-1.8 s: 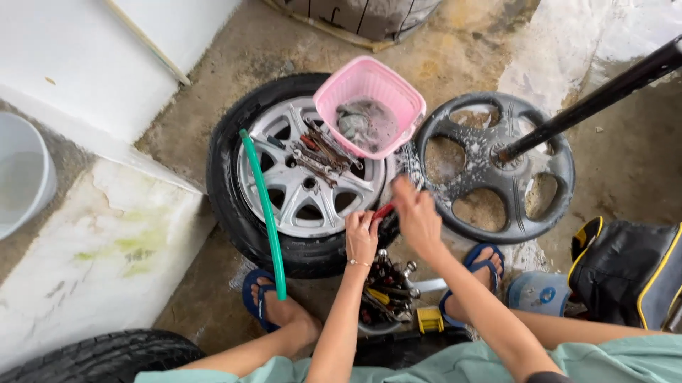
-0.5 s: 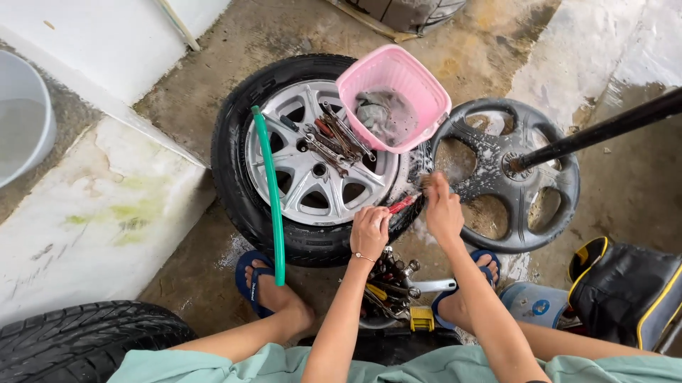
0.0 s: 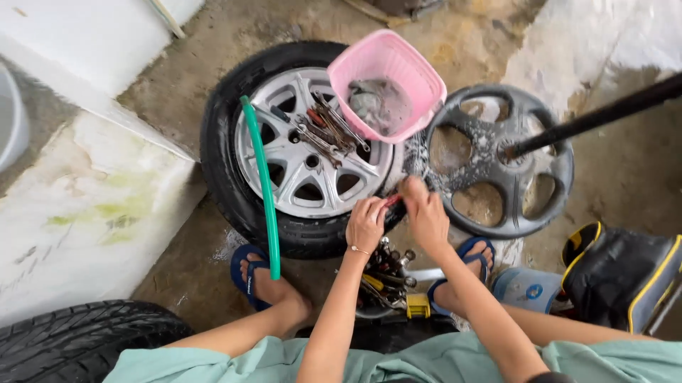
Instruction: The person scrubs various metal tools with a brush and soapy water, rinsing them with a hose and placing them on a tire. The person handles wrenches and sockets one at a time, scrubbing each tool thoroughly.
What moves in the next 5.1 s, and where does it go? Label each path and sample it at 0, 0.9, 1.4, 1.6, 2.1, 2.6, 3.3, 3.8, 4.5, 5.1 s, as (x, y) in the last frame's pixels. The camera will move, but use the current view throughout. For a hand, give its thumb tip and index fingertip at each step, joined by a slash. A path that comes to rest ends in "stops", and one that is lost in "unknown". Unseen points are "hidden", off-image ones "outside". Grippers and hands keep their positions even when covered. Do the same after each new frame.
wooden scrub brush: (412, 191) (420, 178) (408, 189) (412, 178) (433, 192) (463, 200) (411, 178) (405, 172) (397, 177) (432, 161)
red-handled tool: (391, 200) (393, 198) (386, 195) (388, 190) (389, 184) (390, 179) (382, 191) (380, 192) (385, 191) (391, 190)
left hand: (385, 206)/(385, 202) (385, 215)/(372, 195) (381, 205)/(380, 202) (383, 200)/(378, 200) (406, 181)/(400, 179) (393, 197)/(387, 186) (385, 208)/(364, 199) (381, 206)/(365, 200) (384, 200)/(380, 199) (385, 202)/(378, 197)
right hand: (407, 201)/(414, 186) (417, 182)/(423, 170) (401, 200)/(402, 183) (406, 186)/(413, 172) (431, 190)/(435, 176) (466, 195)/(472, 179) (404, 184)/(407, 170) (401, 175)/(399, 164) (385, 184)/(385, 166) (438, 152)/(442, 145)

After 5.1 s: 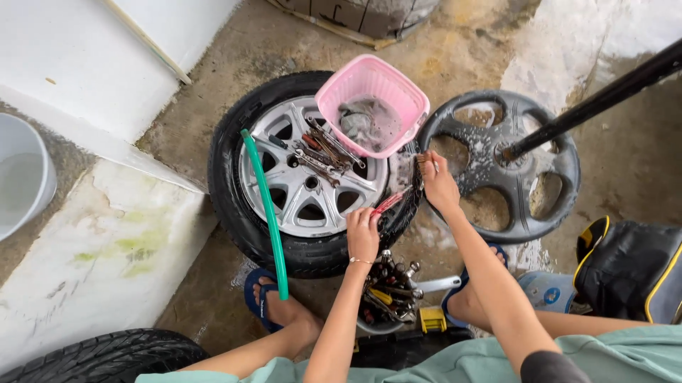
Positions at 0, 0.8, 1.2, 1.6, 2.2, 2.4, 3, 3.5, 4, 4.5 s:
wooden scrub brush: (423, 170) (466, 209) (465, 208) (413, 214) (389, 203) (381, 138) (384, 112) (449, 164) (401, 199) (427, 165)
red-handled tool: (390, 202) (408, 222) (408, 231) (366, 293) (369, 287) (370, 294) stops
dark-handled screwdriver: (282, 144) (282, 144) (282, 144) (282, 144) (282, 144) (282, 144) (284, 176) (380, 213) (381, 220) (385, 200)
left hand: (380, 214)/(373, 210) (394, 242)/(395, 233) (396, 248)/(406, 246) (361, 294)/(356, 292) (374, 262)/(359, 268) (307, 181)/(309, 178) (280, 181)/(280, 178) (383, 223)/(376, 216) (383, 220)/(376, 218) (378, 217)/(373, 215)
right hand: (428, 162)/(431, 154) (445, 218)/(461, 198) (435, 217)/(453, 199) (400, 227)/(412, 217) (370, 213)/(391, 200) (373, 156)/(391, 133) (386, 114)/(393, 110) (459, 169)/(455, 158) (398, 209)/(388, 196) (421, 176)/(420, 156)

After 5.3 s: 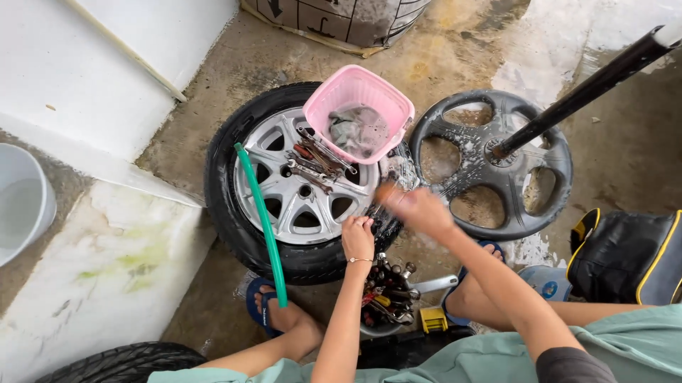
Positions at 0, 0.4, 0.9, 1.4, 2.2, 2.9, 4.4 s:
wooden scrub brush: (391, 197) (395, 212) (418, 177) (427, 160) (425, 180) (416, 181) (406, 173)
dark-handled screwdriver: (373, 213) (371, 219) (381, 204) (381, 197) (376, 198) (378, 213) (377, 208)
left hand: (371, 219)/(369, 221) (371, 220)/(368, 220) (372, 221)/(368, 221) (378, 211)/(375, 200) (369, 207)/(366, 206) (364, 227)/(367, 225) (362, 226)/(362, 228)
right hand: (400, 208)/(381, 201) (404, 223)/(391, 216) (414, 191)/(415, 177) (422, 161)/(425, 144) (431, 174)/(434, 162) (412, 194)/(415, 186) (402, 182)/(403, 162)

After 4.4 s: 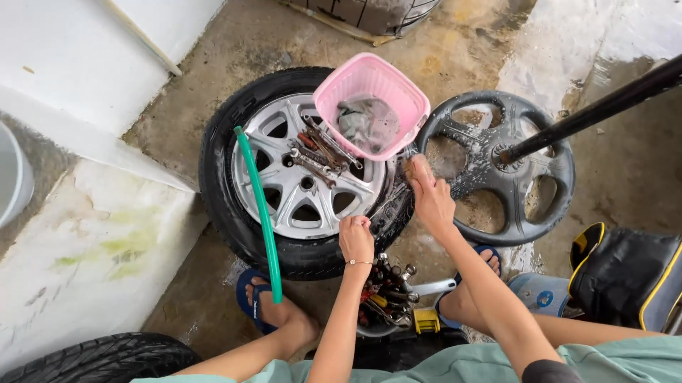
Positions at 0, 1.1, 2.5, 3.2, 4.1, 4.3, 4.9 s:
wooden scrub brush: (419, 173) (419, 188) (386, 220) (408, 195) (415, 189) (387, 223) (406, 238)
dark-handled screwdriver: (384, 206) (391, 194) hidden (380, 214) (380, 209) (386, 208) (366, 283)
left hand: (367, 224)/(366, 227) (396, 207)/(379, 197) (374, 227)/(368, 225) (372, 227)/(365, 227) (368, 222)/(366, 222) (376, 227)/(371, 223) (357, 301)/(353, 296)
right hand: (414, 183)/(417, 161) (422, 184)/(430, 167) (382, 237)/(375, 222) (410, 197)/(401, 183) (410, 200)/(409, 178) (385, 239)/(375, 226) (408, 236)/(414, 212)

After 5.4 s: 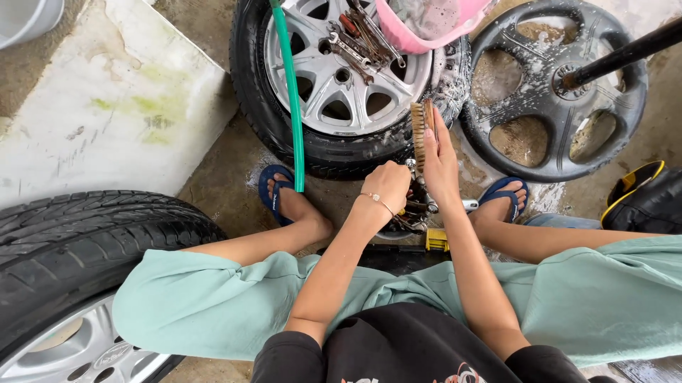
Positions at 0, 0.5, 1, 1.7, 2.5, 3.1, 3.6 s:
wooden scrub brush: (422, 133) (425, 130) outside outside (521, 36) (466, 95) (483, 73)
silver wrench: (351, 59) (351, 59) (351, 59) (354, 45) (400, 75) (428, 107) (429, 106)
left hand: (400, 198)/(397, 191) (397, 215)/(394, 201) (362, 73)/(366, 69) (363, 58)/(364, 59) (411, 91)/(412, 90) (432, 123)/(424, 109) (426, 122)/(421, 116)
right hand: (428, 127)/(435, 104) (433, 125)/(440, 105) (447, 6)/outside outside (544, 34)/(517, 41) (473, 92)/(476, 93) (471, 83)/(482, 55)

